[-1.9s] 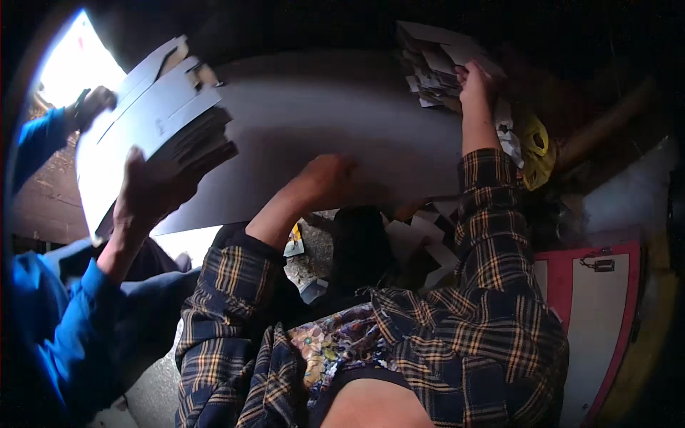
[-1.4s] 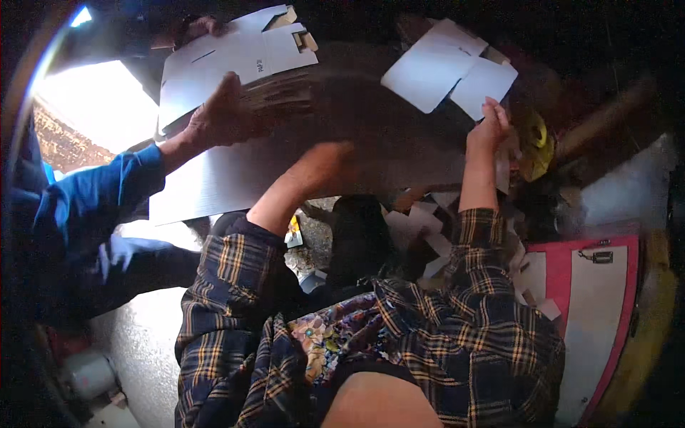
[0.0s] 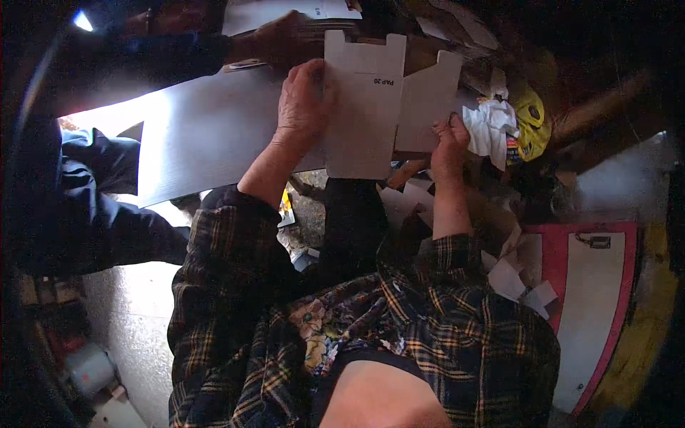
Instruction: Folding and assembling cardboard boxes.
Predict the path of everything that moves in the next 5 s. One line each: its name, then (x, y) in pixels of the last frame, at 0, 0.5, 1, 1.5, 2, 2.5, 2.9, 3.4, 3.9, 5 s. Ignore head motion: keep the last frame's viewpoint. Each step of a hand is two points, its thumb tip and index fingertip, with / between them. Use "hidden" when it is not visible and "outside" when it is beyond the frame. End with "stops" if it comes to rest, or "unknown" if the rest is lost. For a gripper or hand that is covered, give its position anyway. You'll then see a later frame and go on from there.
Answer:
white cardboard box: (385, 105) (383, 113) (373, 126) (366, 128) (369, 124) (356, 139) (357, 109) (333, 111) (324, 101) (300, 108)
left hand: (336, 90)/(321, 59) (333, 85)/(321, 45) (347, 90)/(349, 83) (332, 94)/(333, 86) (338, 103)/(337, 92) (346, 103)/(347, 92) (311, 55)/(338, 50) (302, 76)/(295, 54) (274, 52)/(277, 48) (239, 44)/(258, 49)
right hand: (438, 123)/(438, 111) (431, 122)/(431, 109) (422, 127)/(417, 120) (421, 121)/(416, 116) (422, 104)/(420, 100) (369, 103)/(370, 86) (392, 93)/(395, 86) (352, 110)/(357, 108) (356, 122)/(361, 112) (324, 83)/(327, 68)

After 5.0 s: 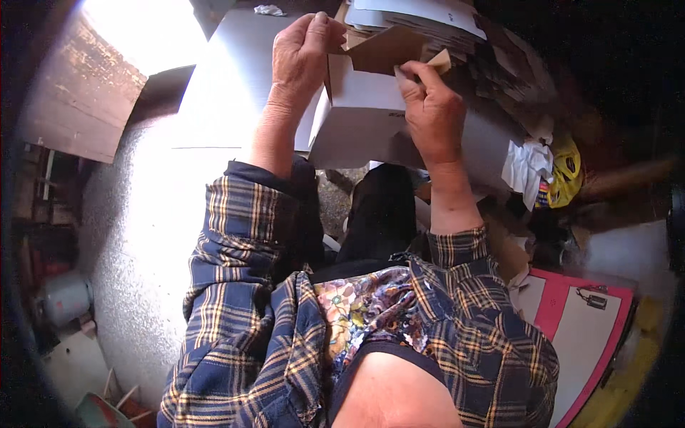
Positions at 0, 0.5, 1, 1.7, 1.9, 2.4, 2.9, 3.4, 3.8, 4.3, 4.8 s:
white cardboard box: (369, 98) (354, 104) (357, 107) (346, 110) (344, 109) (340, 113) (345, 117) (343, 122) stops
left hand: (326, 17)/(341, 27) (306, 29)/(322, 36) (341, 61)/(347, 49) (350, 87)/(326, 51) (337, 82)/(335, 50) (330, 85)/(323, 51) (345, 92)/(353, 69) (351, 101)/(353, 80) (348, 95)/(350, 83) (341, 98)/(352, 91) (337, 97)/(342, 86)
right hand: (399, 81)/(405, 67) (373, 80)/(380, 80) (386, 89)/(391, 83) (366, 107)/(365, 96) (367, 103)/(369, 79) (361, 111)/(363, 88) (369, 108)/(368, 95) (370, 108)/(371, 97) (371, 113)/(373, 100) (370, 110)/(385, 87) (372, 111)/(383, 89)

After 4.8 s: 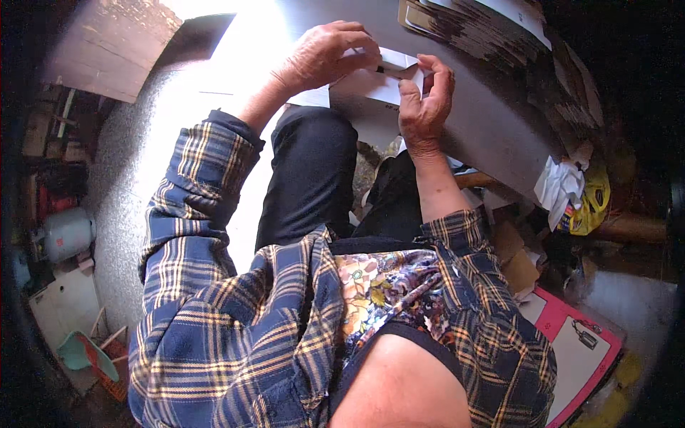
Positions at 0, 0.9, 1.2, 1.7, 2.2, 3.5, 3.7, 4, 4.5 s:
white cardboard box: (375, 89) (380, 89) (380, 89) (380, 89) (376, 90) (387, 90) (394, 80) (458, 62) (446, 73)
left hand: (368, 59)/(375, 48) (360, 59)/(376, 50) (364, 64)/(383, 53) (364, 71)/(384, 56) (375, 67)/(375, 53) (377, 68)/(383, 55) (373, 13)/(382, 8) (340, 3)/(356, 8) (426, 41)/(423, 17)
right hand: (405, 81)/(422, 58) (399, 83)/(418, 63) (401, 81)/(416, 65) (396, 82)/(416, 64) (398, 78)/(413, 62) (395, 117)/(407, 67) (423, 102)/(443, 61) (511, 98)/(498, 79) (425, 104)/(428, 79)

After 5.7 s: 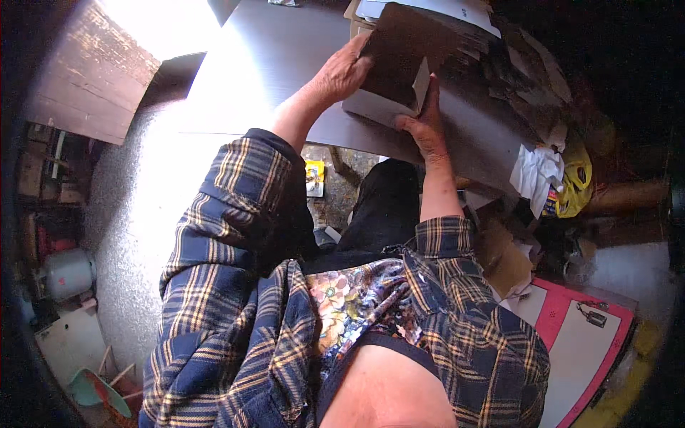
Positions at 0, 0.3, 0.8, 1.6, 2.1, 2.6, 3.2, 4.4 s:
white cardboard box: (394, 75) (391, 78) (392, 81) (417, 86) (412, 79) stops
left hand: (370, 58)/(376, 29) (367, 59)/(374, 41) (372, 62)/(379, 48) (407, 91)/(401, 48) (394, 61)/(396, 47) (396, 60)/(393, 43) (403, 77)/(395, 42) (403, 91)/(391, 42)
right hand: (388, 120)/(434, 73) (388, 119)/(423, 77) (392, 115)/(416, 82) (437, 116)/(457, 76) (418, 117)/(455, 79) (416, 118)/(454, 77) (416, 115)/(453, 76) (432, 95)/(453, 80)

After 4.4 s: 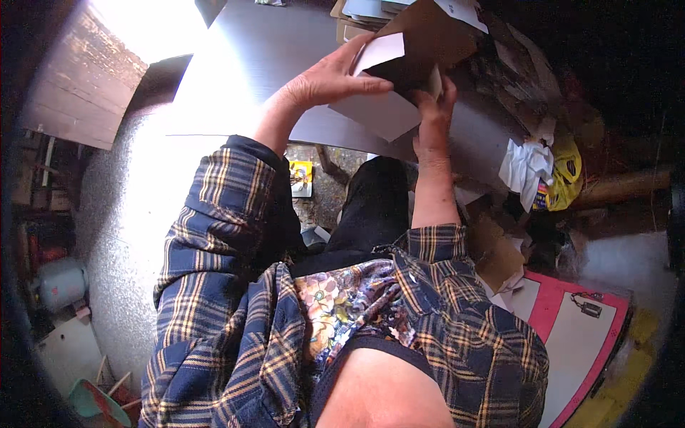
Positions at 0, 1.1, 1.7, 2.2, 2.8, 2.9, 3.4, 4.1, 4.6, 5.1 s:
white cardboard box: (396, 77) (387, 78) (385, 80) (382, 79) (380, 79) (397, 78) (410, 82) (414, 68) (572, 333) hidden
left hand: (387, 85)/(375, 37) (366, 83)/(354, 39) (374, 77)/(360, 43) (371, 71)/(356, 43) (379, 63)/(370, 42) (383, 65)/(375, 44) (370, 42)/(381, 50) (392, 87)/(384, 45) (583, 293)/(602, 236) (439, 112)/(443, 97)
right hand: (418, 89)/(439, 74) (382, 95)/(429, 65) (403, 87)/(428, 68) (401, 85)/(423, 65) (375, 108)/(420, 69) (398, 102)/(431, 75) (449, 94)/(423, 81) (438, 105)/(431, 89) (424, 103)/(431, 91) (427, 103)/(418, 92)

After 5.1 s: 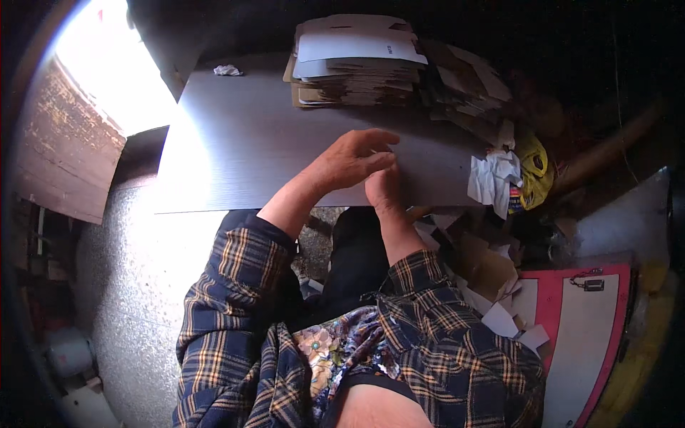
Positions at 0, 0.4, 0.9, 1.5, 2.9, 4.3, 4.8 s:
white cardboard box: (359, 40) (359, 40) (363, 42) (378, 48) (352, 128) (337, 153) (306, 151)
left hand: (391, 158)/(394, 140) (375, 155)/(375, 143) (369, 154)/(370, 141) (315, 103)/(313, 102) (303, 100)/(307, 111) (342, 115)/(349, 102) (312, 113)/(313, 111)
right hand: (383, 147)/(374, 138) (435, 80)/(440, 76) (434, 62)/(437, 57) (447, 71)/(451, 62) (431, 135)/(419, 128) (383, 130)/(371, 124) (376, 134)/(362, 131)

